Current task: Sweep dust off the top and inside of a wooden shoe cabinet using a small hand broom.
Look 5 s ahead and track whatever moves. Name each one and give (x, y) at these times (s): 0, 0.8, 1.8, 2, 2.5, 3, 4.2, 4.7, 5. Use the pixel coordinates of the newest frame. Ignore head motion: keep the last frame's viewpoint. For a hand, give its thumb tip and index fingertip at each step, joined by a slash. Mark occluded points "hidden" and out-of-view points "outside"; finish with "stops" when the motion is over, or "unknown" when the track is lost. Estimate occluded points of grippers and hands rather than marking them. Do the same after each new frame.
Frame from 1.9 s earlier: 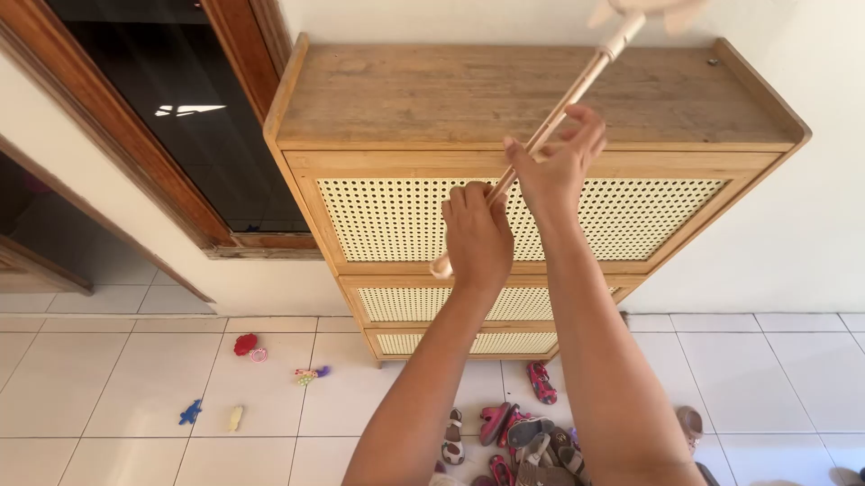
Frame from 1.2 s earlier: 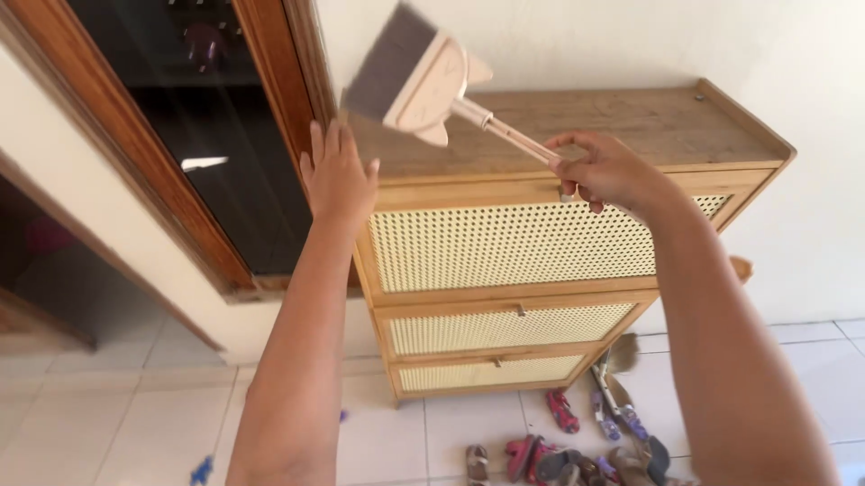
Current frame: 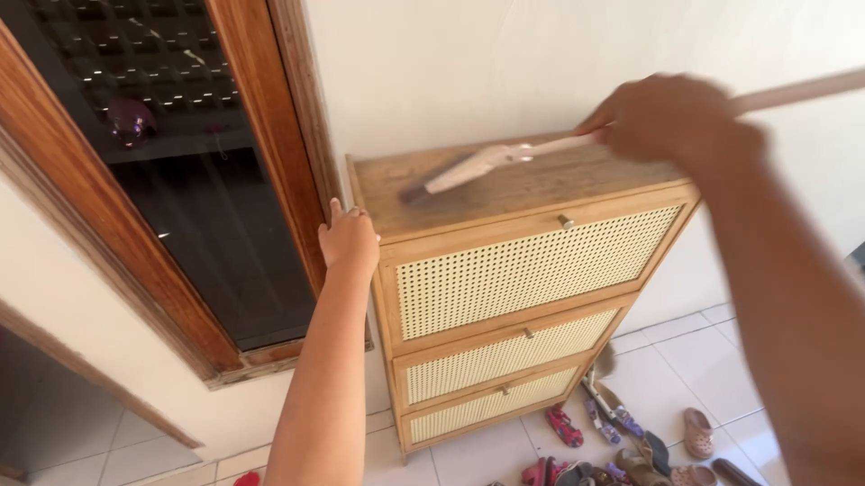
small pink hand broom: (557, 144) (605, 183) (460, 204) (500, 193) (478, 199) (504, 196) (476, 194) (521, 197) (509, 201)
left hand: (376, 238)/(365, 218) (377, 233)/(365, 212) (375, 230)/(373, 228) (368, 237)/(366, 230) (378, 248)/(361, 230) (375, 244)/(358, 236) (378, 184)/(365, 167) (388, 182)/(370, 164) (389, 188)/(373, 164)
right hand: (601, 135)/(584, 134) (669, 183)/(652, 179) (500, 222)/(473, 200) (537, 207)/(517, 185) (519, 214)/(491, 195) (547, 209)/(532, 191) (513, 209)/(501, 188) (543, 218)/(540, 202) (528, 226)/(524, 215)

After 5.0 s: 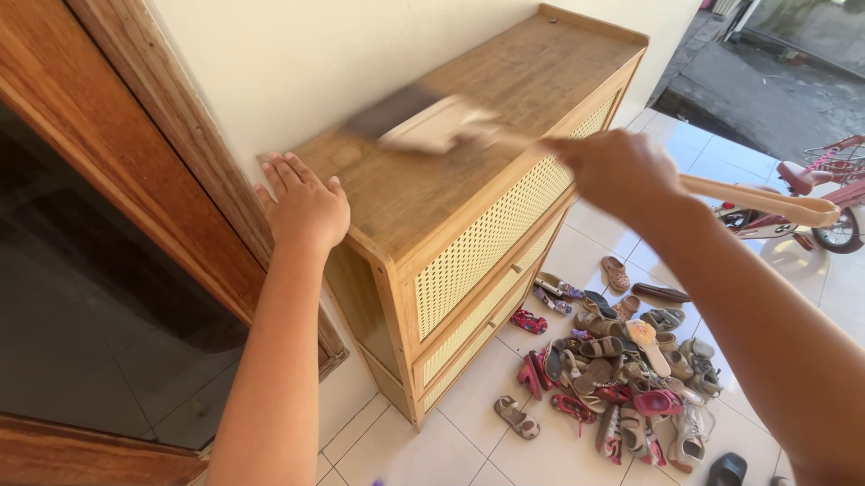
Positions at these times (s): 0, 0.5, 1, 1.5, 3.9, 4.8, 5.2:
small pink hand broom: (519, 142) (507, 151) (550, 125) (612, 85) hidden (582, 179) (557, 156)
left hand: (330, 178)/(283, 152) (330, 187)/(282, 158) (332, 184)/(292, 152) (355, 162)/(302, 139) (363, 169)/(299, 146) (362, 162)/(304, 138) (332, 151)/(289, 128)
right hand: (563, 165)/(539, 152) (562, 159)/(541, 144) (597, 140)/(564, 121) (630, 102)/(611, 101) unknown

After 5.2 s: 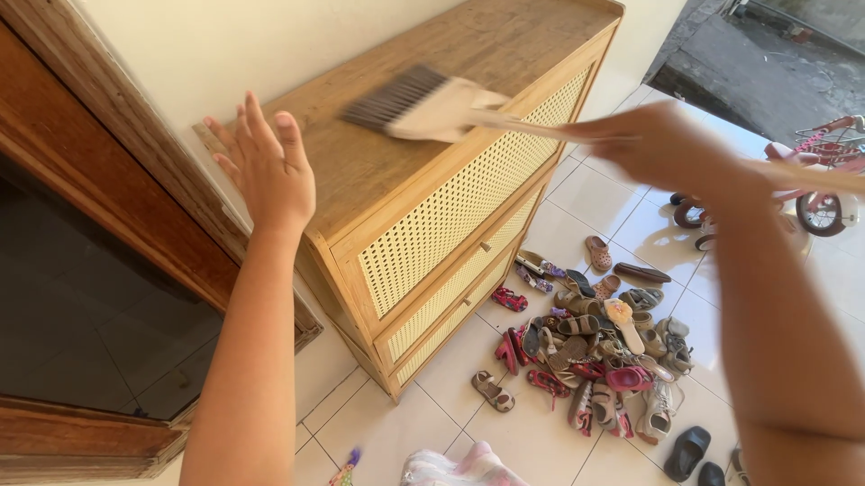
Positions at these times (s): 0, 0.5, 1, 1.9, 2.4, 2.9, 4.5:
small pink hand broom: (538, 130) (619, 172) (505, 152) (401, 140) (640, 182) (446, 118) hidden
left hand: (294, 118)/(253, 93) (281, 116)/(245, 90) (279, 117)/(240, 89) (276, 119)/(233, 86) (284, 119)/(247, 87) (280, 119)/(237, 89) (300, 126)/(259, 97)
right hand: (594, 156)/(568, 130) (699, 181)/(666, 160) (576, 171)/(543, 147) (463, 155)/(439, 137) (715, 190)/(673, 171) (503, 130)/(481, 115) unknown

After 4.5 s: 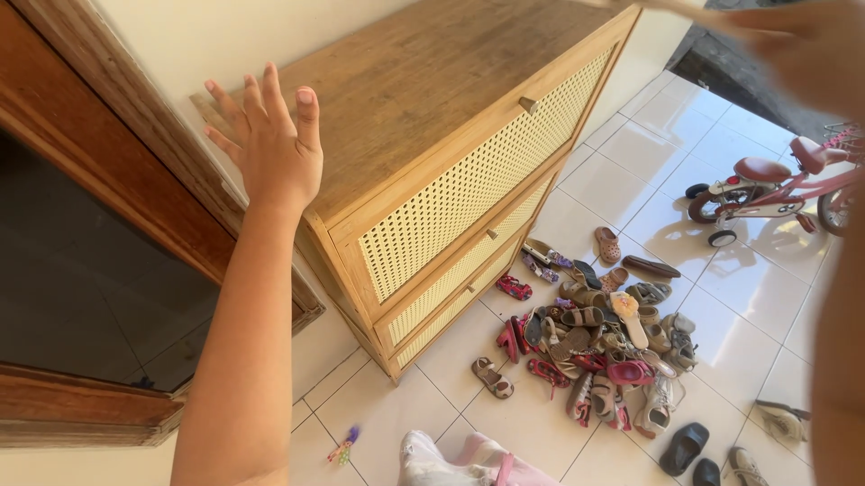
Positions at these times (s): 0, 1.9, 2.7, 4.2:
left hand: (311, 97)/(268, 64) (329, 116)/(289, 81) (322, 113)/(284, 79) (275, 104)/(235, 73)

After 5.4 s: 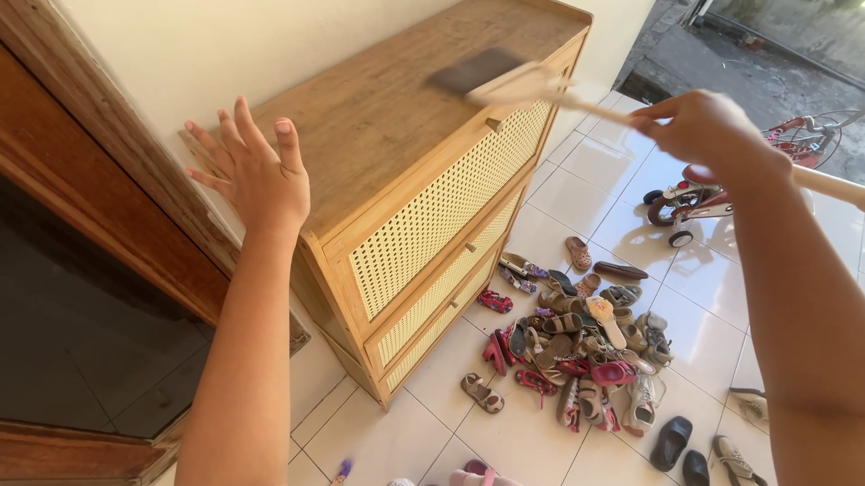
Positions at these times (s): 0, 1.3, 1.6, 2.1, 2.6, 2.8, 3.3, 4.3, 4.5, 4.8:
small pink hand broom: (605, 113) (508, 318) (566, 342) (490, 346) (547, 305) (577, 285) (537, 330) (597, 259) (619, 165) (561, 60)
left hand: (287, 124)/(239, 101) (293, 224)/(270, 170) (339, 291)/(297, 252) (336, 304)/(300, 267) (338, 316)/(305, 275) (360, 316)/(325, 274) (487, 250)/(464, 217) (477, 120)/(489, 125) (480, 124)/(492, 128) (483, 126)/(493, 131)
right hand: (641, 134)/(633, 125) (535, 350)/(534, 328) (585, 374)/(592, 369) (525, 402)/(528, 376) (587, 351)/(579, 336) (588, 327)/(590, 316) (590, 351)/(569, 336) (616, 277)/(615, 277) (597, 206)/(617, 208) (534, 110)/(560, 102)

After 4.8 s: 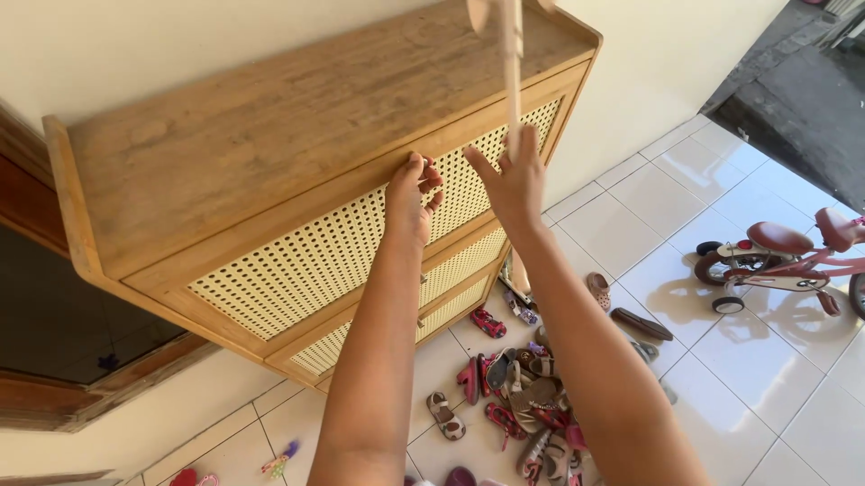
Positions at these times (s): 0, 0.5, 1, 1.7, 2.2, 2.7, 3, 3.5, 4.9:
small pink hand broom: (514, 94) (474, 49) (470, 145) (567, 248) (576, 245) (426, 261) (317, 274) (346, 245) (342, 231)
wood and rattan tilt-out cabinet drawer: (378, 229) (396, 234) (432, 266) (429, 282) stops
left hand: (416, 154)/(428, 162) (447, 182)/(459, 194) (505, 301)/(508, 296) (499, 393)/(500, 385) (315, 344)/(256, 316) (301, 343)/(227, 329) (306, 341)/(237, 322) stops
right hand: (466, 150)/(509, 145) (440, 114)/(491, 83) (465, 202)/(505, 181) (507, 289)/(548, 286) (571, 288)/(578, 284) (466, 276)/(463, 255) (365, 280)/(334, 249) (368, 259)/(365, 236) (363, 255)/(365, 238)

